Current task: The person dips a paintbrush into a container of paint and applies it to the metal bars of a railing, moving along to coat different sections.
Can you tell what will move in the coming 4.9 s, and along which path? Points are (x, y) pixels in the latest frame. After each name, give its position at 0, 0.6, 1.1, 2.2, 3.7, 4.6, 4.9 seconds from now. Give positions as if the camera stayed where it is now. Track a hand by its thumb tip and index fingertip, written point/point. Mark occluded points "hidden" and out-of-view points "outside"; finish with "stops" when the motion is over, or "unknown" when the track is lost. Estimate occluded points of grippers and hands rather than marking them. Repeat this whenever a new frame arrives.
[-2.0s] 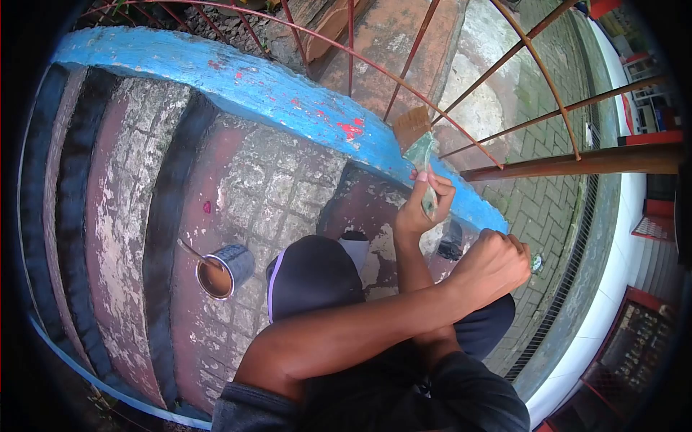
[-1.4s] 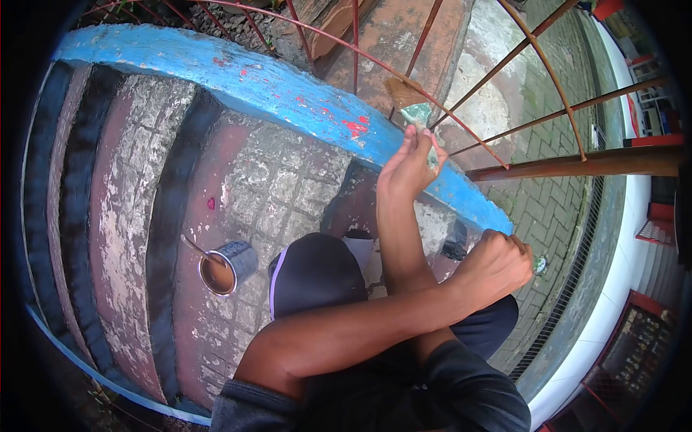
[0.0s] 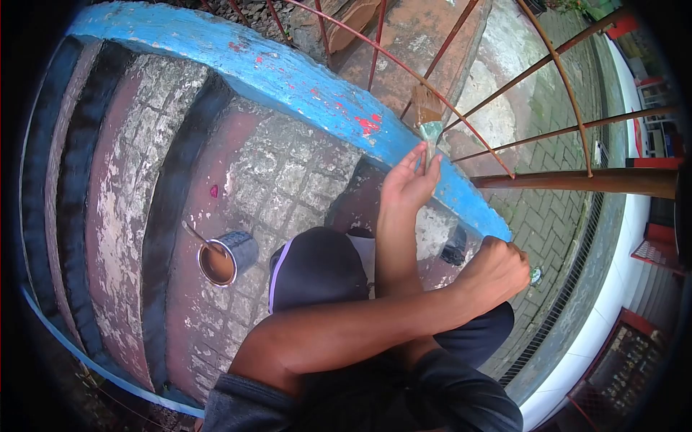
paintbrush with pale green handle: (430, 130) (434, 137) (461, 134) (453, 126) (438, 154) (499, 149) (455, 172)
right hand: (440, 155)/(433, 157) (447, 166)/(444, 168) (459, 155)/(462, 163) (441, 151)/(445, 151) (431, 178)/(435, 175) (484, 179)/(490, 175) (454, 192)/(457, 188)

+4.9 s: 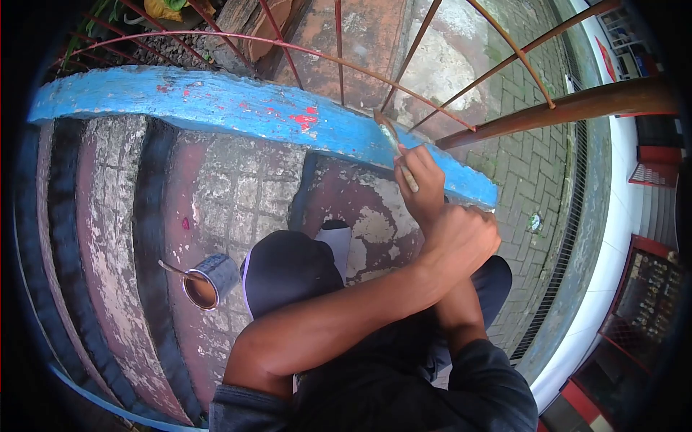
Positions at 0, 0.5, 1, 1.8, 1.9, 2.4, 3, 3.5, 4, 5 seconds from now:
paintbrush with pale green handle: (394, 143) (433, 118) (433, 122) (460, 133) (448, 141) (466, 146) (471, 146) (462, 149) (481, 143) (473, 134)
left hand: (470, 232)/(470, 227) (466, 237)/(467, 231) (467, 241)/(469, 236) (465, 240)/(463, 243) (464, 240)/(462, 243) (461, 245)/(462, 241) (462, 243)/(464, 238) (459, 244)/(461, 240) (462, 242)/(463, 237) (459, 247)/(463, 241)
right hand: (399, 163)/(400, 158) (427, 146)/(431, 146) (436, 146)/(440, 142) (458, 161)/(463, 159) (443, 169)/(448, 166) (468, 166)/(473, 168) (474, 164)/(478, 161) (462, 170)/(467, 169) (479, 164)/(483, 158) (468, 151)/(472, 149)

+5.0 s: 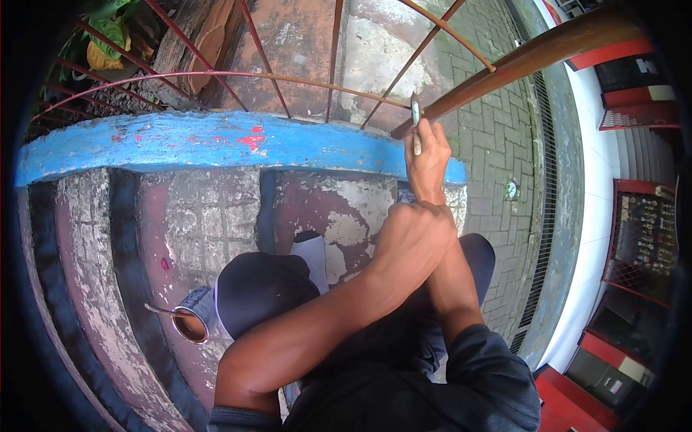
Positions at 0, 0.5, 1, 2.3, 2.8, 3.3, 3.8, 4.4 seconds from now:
paintbrush with pale green handle: (416, 117) (421, 115) (411, 124) (302, 116) (213, 115) (288, 80) (277, 91) (268, 78)
left hand: (420, 233)/(423, 226) (419, 234)/(420, 236) (417, 242)/(418, 242) (367, 323)/(368, 321) (383, 323)/(361, 327) stops
right hand: (415, 135)/(418, 132) (414, 136)/(418, 127) (411, 143)/(414, 139) (301, 149)/(307, 142) (225, 145)/(237, 139) (288, 111)/(298, 111) (288, 118)/(295, 120) (273, 117)/(284, 117)

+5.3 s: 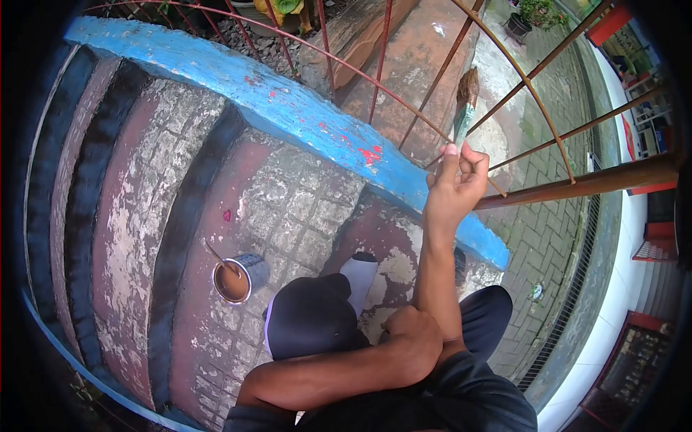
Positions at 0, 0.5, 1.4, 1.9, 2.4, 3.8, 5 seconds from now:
paintbrush with pale green handle: (465, 112) (452, 105) (473, 115) (461, 100) (445, 96) (460, 83) (473, 68)
left hand: (433, 351)/(413, 346) (417, 350)/(416, 347) (412, 352)/(416, 348) (414, 354)/(416, 351) (414, 360)/(408, 354) (423, 356)/(416, 348) (443, 352)/(421, 339)
right hand: (452, 147)/(457, 150) (451, 139)/(454, 141) (461, 144)/(468, 147) (459, 132)/(467, 134) (439, 126)/(447, 129) (462, 114)/(475, 116) (475, 102)/(486, 103)

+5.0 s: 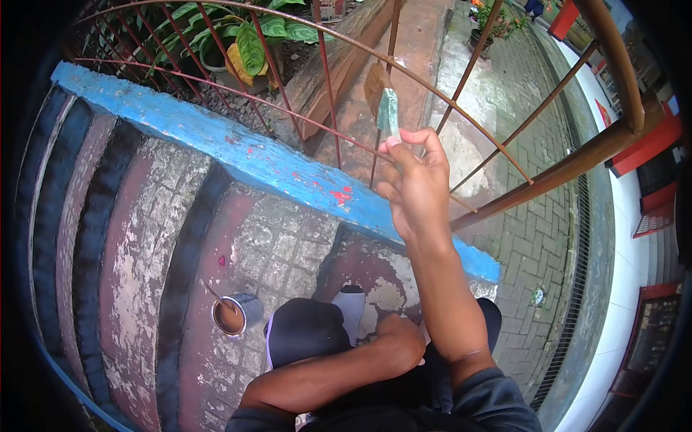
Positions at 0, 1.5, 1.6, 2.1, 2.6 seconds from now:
paintbrush with pale green handle: (386, 110) hidden outside (363, 409) (330, 392)
left hand: (423, 362)/(401, 353) (269, 429)/(244, 415) (264, 410)/(235, 395) (256, 326)/(205, 305) (251, 322)/(214, 299)

